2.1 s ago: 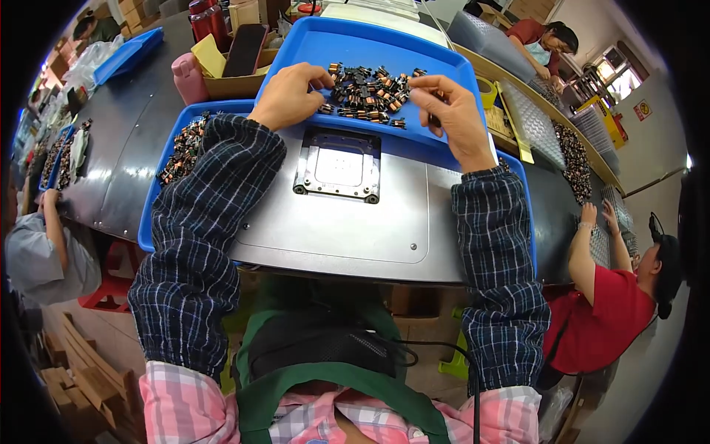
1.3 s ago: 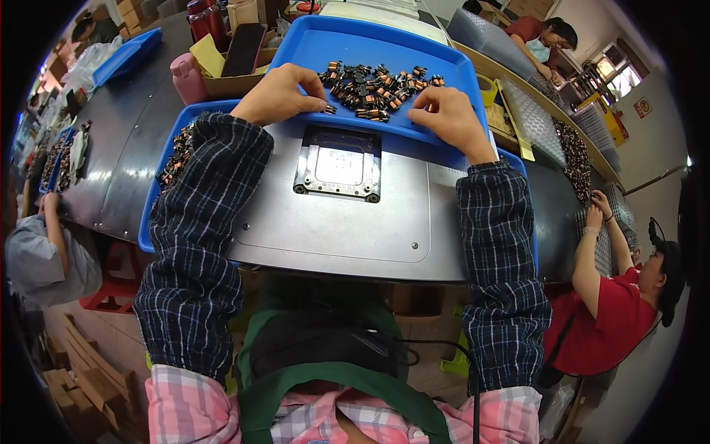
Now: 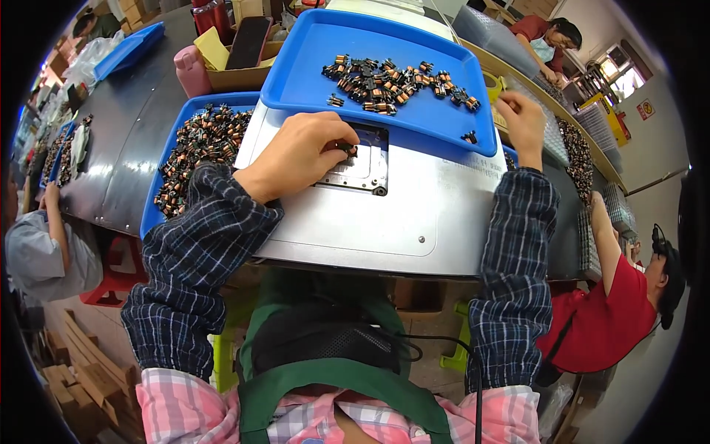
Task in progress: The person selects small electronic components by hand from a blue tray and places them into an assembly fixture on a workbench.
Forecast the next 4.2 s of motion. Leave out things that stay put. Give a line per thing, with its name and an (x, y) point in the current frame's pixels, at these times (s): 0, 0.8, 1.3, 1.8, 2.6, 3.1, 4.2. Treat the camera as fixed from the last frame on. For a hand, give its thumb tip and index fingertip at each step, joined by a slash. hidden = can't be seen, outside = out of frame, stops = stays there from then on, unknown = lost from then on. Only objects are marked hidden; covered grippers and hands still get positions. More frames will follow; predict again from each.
small copper coil component: (351, 150) (293, 118) hidden hidden hidden hidden hidden
small copper coil component: (335, 101) (335, 101) (335, 101) (323, 90) (350, 151) (236, 122) hidden
small copper coil component: hidden hidden hidden (448, 82) (364, 122) (347, 150) hidden
left hand: (344, 153)/(350, 142) (288, 127)/(297, 110) (330, 105)/(330, 89) (327, 100)/(331, 88) (343, 158)/(354, 146) (235, 126)/(235, 113) (344, 81)/(338, 66)
right hand: (495, 104)/(497, 99) (508, 127)/(514, 123) (450, 103)/(447, 87) (447, 86)/(450, 74) (366, 129)/(361, 114) (352, 153)/(343, 139) (389, 88)/(383, 86)

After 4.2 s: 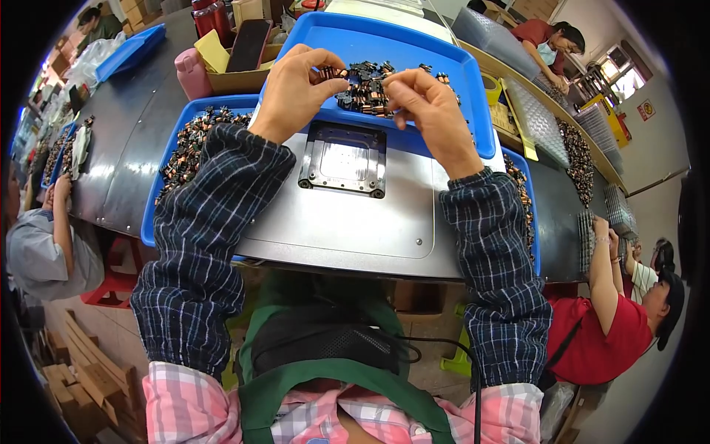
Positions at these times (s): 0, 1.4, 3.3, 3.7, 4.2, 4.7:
small copper coil component: (331, 73) (303, 121) hidden hidden hidden hidden
small copper coil component: hidden hidden (339, 127) (349, 155) (346, 155) hidden
small copper coil component: (387, 88) (362, 128) hidden hidden hidden hidden
left hand: (344, 83)/(339, 68) (297, 130)/(305, 114) (337, 131)/(344, 114) (342, 156)/(354, 150) (336, 155)/(350, 149) (268, 105)/(275, 90)
right hand: (390, 90)/(384, 88) (375, 125)/(363, 120) (400, 109)/(409, 110) (394, 109)/(401, 108) (392, 111)/(396, 105) (402, 112)/(415, 106)

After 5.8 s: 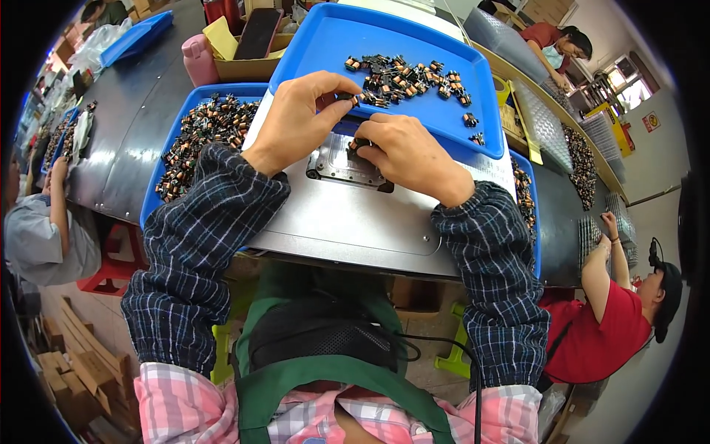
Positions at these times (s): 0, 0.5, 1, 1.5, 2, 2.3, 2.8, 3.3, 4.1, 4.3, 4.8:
small copper coil component: (349, 99) (341, 129) (355, 151) (271, 103) hidden hidden hidden hidden hidden hidden hidden
small copper coil component: (353, 63) (353, 63) (353, 63) (353, 63) (353, 63) (347, 69) (326, 74) (339, 99) (363, 151) (352, 144) hidden
small copper coil component: hidden hidden hidden hidden hidden (435, 91) (364, 128) (356, 144) hidden hidden hidden
small copper coil component: hidden hidden hidden hidden hidden hidden hidden hidden hidden (408, 104) (389, 101)
left hand: (351, 102)/(354, 89) (338, 130)/(344, 122) (354, 152)/(360, 147) (279, 109)/(283, 99) (350, 75)/(366, 53) (349, 75)/(358, 55) (330, 83)/(339, 65) (338, 108)/(344, 92) (356, 154)/(367, 148) (346, 149)/(356, 140) (291, 92)/(296, 82)
right hand: (362, 152)/(363, 143) (396, 98)/(389, 100) (394, 106)/(394, 91) (402, 99)/(406, 93) (396, 108)/(406, 104) (437, 76)/(432, 77) (369, 134)/(361, 119) (358, 146)/(353, 135) (389, 92)/(395, 84) (410, 94)/(411, 87) (398, 109)/(397, 102)

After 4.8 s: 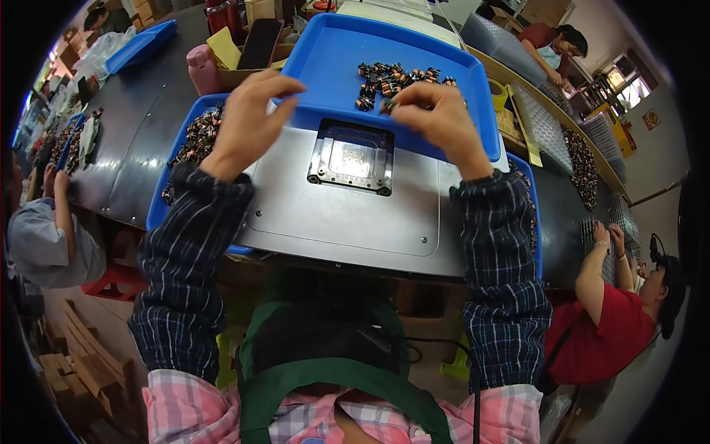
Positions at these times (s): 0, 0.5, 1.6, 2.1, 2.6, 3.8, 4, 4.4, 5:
small copper coil component: (364, 103) (355, 101) (343, 127) (353, 158) (351, 155) hidden hidden hidden hidden
small copper coil component: hidden hidden hidden hidden hidden hidden hidden (343, 67) (337, 114)
small copper coil component: (388, 107) (362, 148) hidden hidden hidden hidden hidden hidden hidden
small copper coil component: hidden hidden hidden hidden hidden (378, 123) (367, 130) (355, 150) hidden
left hand: (294, 99)/(299, 89) (369, 105)/(362, 99) (351, 122)/(354, 117) (351, 158)/(362, 151) (347, 158)/(361, 150) (376, 91)/(383, 62) (368, 93)/(375, 71) (351, 70)/(352, 55) (348, 122)/(350, 115)
right hand: (397, 114)/(396, 108) (373, 152)/(357, 139) (523, 148)/(527, 141) (513, 136)/(517, 129) (428, 113)/(426, 97) (383, 115)/(372, 114) (369, 137)/(360, 123) (361, 155)/(351, 143) (423, 86)/(411, 87)

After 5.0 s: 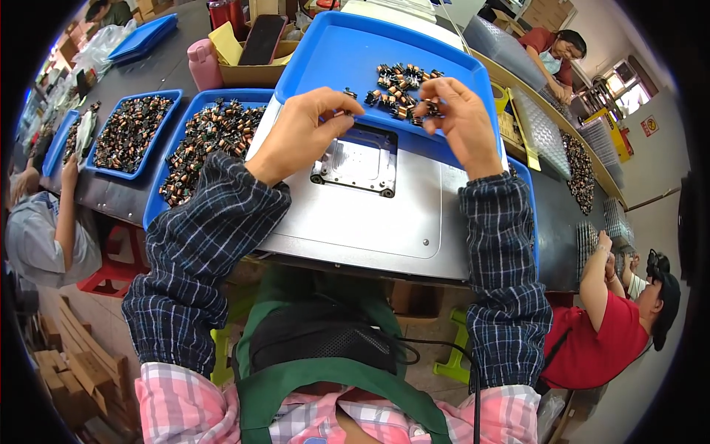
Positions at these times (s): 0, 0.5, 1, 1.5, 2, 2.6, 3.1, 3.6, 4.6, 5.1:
small copper coil component: (342, 113) (357, 147) (360, 151) (250, 117) hidden hidden hidden hidden hidden hidden
small copper coil component: (349, 94) (349, 94) (349, 94) (349, 94) (348, 95) (347, 95) (362, 155) (359, 154) hidden hidden
small copper coil component: hidden hidden (418, 99) (357, 152) (355, 153) hidden hidden hidden hidden hidden
small copper coil component: hidden hidden hidden hidden hidden hidden hidden (450, 87) (355, 148) hidden
left hand: (352, 122)/(354, 115) (355, 151)/(361, 143) (357, 154)/(363, 148) (252, 120)/(254, 110) (360, 98)/(363, 86) (350, 102)/(351, 88) (354, 157)/(363, 148) (351, 154)/(363, 149) (369, 93)/(375, 76) (374, 104)/(372, 96)
right hand: (429, 88)/(416, 89) (427, 110)/(426, 99) (417, 108)/(413, 93) (360, 153)/(356, 140) (359, 155)/(354, 142) (407, 108)/(413, 108) (422, 120)/(432, 122) (459, 84)/(448, 73) (364, 148)/(359, 138) (420, 104)/(428, 97)

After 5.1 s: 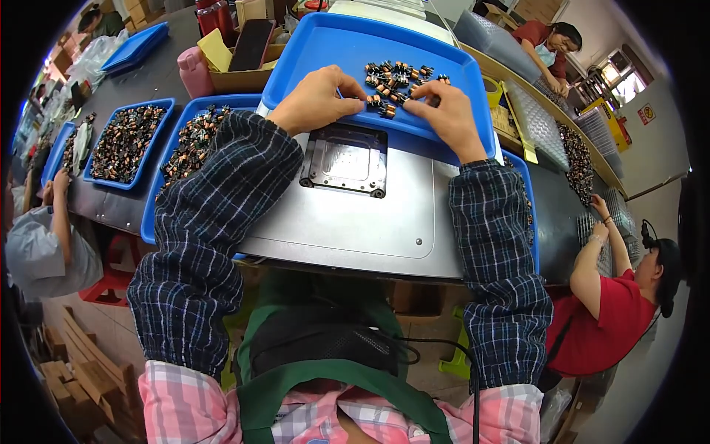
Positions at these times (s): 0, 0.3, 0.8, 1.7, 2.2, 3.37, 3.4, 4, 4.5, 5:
small copper coil component: (369, 101) (356, 101) (329, 102) (345, 153) (337, 140) hidden hidden hidden hidden hidden
small copper coil component: hidden hidden (372, 102) (372, 102) (372, 102) (350, 85) (346, 86) (339, 146) (322, 146) (326, 139)
small copper coil component: hidden (430, 99) (348, 154) hidden hidden hidden hidden hidden hidden hidden
small copper coil component: hidden hidden hidden hidden (396, 107) (348, 152) (347, 151) (385, 113) hidden hidden
left hand: (361, 104)/(359, 97) (361, 95)/(359, 94) (329, 107)/(334, 93) (341, 158)/(352, 148) (331, 153)/(341, 139) (350, 91)/(353, 76) (346, 93)/(348, 78) (340, 145)/(342, 134) (322, 151)/(325, 144) (322, 141)/(329, 135)
right hand: (408, 102)/(416, 94) (413, 99)/(422, 92) (354, 152)/(352, 141) (420, 75)/(412, 78) (397, 104)/(397, 94) (354, 154)/(344, 144) (353, 154)/(343, 144) (394, 110)/(387, 102) (497, 130)/(496, 126) (518, 185)/(517, 182)

